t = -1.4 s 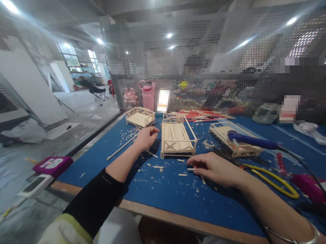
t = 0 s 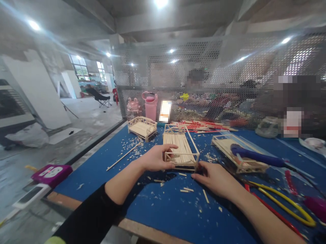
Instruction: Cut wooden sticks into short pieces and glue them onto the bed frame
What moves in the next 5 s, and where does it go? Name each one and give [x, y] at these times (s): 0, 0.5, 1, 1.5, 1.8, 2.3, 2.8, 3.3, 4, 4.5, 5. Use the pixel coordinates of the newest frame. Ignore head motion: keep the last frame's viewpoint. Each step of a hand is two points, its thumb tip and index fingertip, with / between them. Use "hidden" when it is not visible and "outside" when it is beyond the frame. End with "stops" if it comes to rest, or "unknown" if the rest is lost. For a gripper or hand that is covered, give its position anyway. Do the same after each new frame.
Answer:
left hand: [174, 168]/[178, 149] [186, 168]/[188, 136] [188, 162]/[195, 138] [186, 160]/[196, 138] [186, 158]/[195, 138] [188, 160]/[195, 139] [179, 164]/[191, 141] [181, 160]/[190, 142] stops
right hand: [193, 174]/[197, 176] [194, 164]/[191, 160] [192, 161]/[192, 164] [192, 163]/[191, 164] [192, 162]/[191, 164] [189, 161]/[188, 163] stops

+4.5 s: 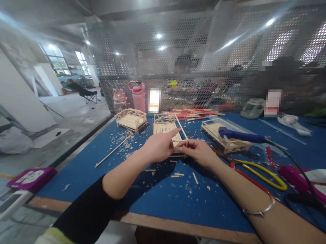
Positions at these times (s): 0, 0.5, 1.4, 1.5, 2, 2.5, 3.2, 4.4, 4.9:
blue hot glue gun: [241, 136] [241, 136] [241, 136] [241, 136] [241, 136] [241, 136] [245, 127] [213, 154] [213, 154]
left hand: [171, 148]/[179, 129] [171, 148]/[180, 130] [178, 145]/[183, 127] [178, 145]/[183, 126] [175, 146]/[182, 129] stops
right hand: [177, 149]/[178, 150] [176, 148]/[177, 150] [178, 148]/[178, 151] [178, 149]/[177, 150] [179, 149]/[179, 150] [192, 156]/[188, 148] [238, 131]/[237, 131] [210, 161]/[212, 167] [212, 162]/[223, 174]

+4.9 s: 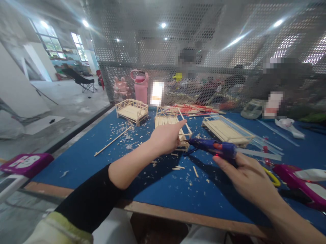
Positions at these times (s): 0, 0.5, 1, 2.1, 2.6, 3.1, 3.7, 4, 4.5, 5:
blue hot glue gun: [216, 148] [217, 147] [217, 148] [224, 150] [231, 130] [235, 131] [241, 133] stops
right hand: [215, 156]/[223, 168] [215, 155]/[217, 164] [214, 156]/[211, 158] [222, 157]/[218, 154] [236, 132]/[233, 132] [214, 137]/[208, 131] [185, 147]/[185, 143] [184, 148]/[185, 145] [182, 146]/[182, 144] [183, 147]/[182, 143]

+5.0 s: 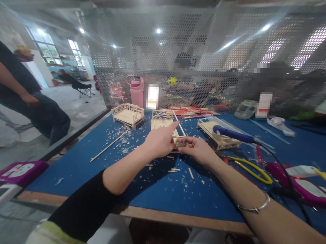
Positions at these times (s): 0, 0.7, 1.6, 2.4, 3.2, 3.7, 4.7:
left hand: [173, 144]/[178, 121] [171, 143]/[177, 122] [170, 142]/[176, 121] [169, 142]/[176, 122] [132, 123]/[134, 123] [133, 122]/[135, 127] [132, 126]/[133, 118]
right hand: [178, 149]/[177, 146] [184, 146]/[184, 143] [183, 150]/[174, 151] [180, 152]/[172, 151] [196, 177]/[204, 179] [197, 176]/[200, 181] [186, 167]/[191, 173]

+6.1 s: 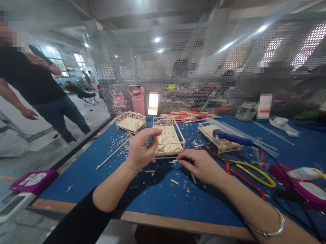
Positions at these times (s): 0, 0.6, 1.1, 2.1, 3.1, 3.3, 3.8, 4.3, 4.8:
short wooden stick piece: [176, 160] [179, 160] [178, 158] [177, 168] [178, 158] [181, 160] [179, 156] [180, 156] [178, 149]
left hand: [155, 137]/[162, 133] [178, 157]/[181, 138] [178, 159]/[180, 139] [150, 135]/[153, 146] [175, 154]/[167, 160] [182, 163]/[168, 174] [179, 159]/[177, 167] [179, 157]/[181, 159] [159, 136]/[167, 121]
right hand: [179, 161]/[176, 165] [178, 159]/[181, 165] [178, 157]/[183, 165] [189, 173]/[206, 174] [181, 156]/[181, 163] [183, 156]/[185, 165] [181, 154]/[183, 164] [181, 154]/[180, 157] [183, 147]/[180, 147]

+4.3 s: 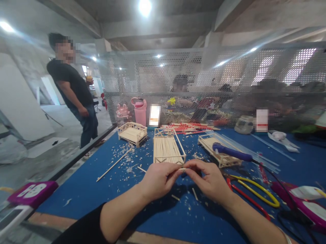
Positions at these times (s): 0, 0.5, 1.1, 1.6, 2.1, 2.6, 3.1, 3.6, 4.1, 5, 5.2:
short wooden stick piece: [182, 169] [180, 162] [178, 157] [179, 157] [182, 156] [182, 156] [180, 157] [181, 157] [199, 149] [182, 166] [182, 163]
left hand: [182, 171]/[183, 173] [162, 149]/[170, 135] [172, 159]/[184, 137] [174, 158]/[184, 137] [175, 159]/[184, 135] [176, 159]/[184, 135] [174, 157]/[184, 134] [177, 158]/[185, 136] [178, 152]/[178, 135] [169, 166]/[170, 141] [170, 166]/[171, 142]
right hand: [184, 168]/[182, 170] [186, 160]/[182, 160] [186, 159]/[182, 159] [185, 159]/[182, 158] [194, 159]/[190, 160] [193, 160]/[188, 161] [185, 161]/[181, 158] [187, 161]/[183, 159] [203, 151]/[199, 152] [184, 171]/[184, 173] [185, 169]/[184, 170]

